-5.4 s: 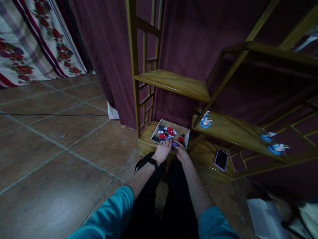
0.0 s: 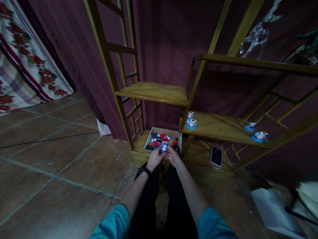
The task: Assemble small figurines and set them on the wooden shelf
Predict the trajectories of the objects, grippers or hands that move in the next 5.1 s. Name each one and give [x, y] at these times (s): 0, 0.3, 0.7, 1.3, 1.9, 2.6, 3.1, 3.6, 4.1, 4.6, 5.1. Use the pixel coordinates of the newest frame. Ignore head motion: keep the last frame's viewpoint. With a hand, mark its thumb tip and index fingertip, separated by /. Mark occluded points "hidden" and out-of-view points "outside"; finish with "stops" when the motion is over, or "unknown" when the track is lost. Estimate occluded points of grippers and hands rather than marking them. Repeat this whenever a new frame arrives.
right hand: [168, 146]/[166, 147] [167, 149]/[166, 148] [165, 150]/[166, 148] stops

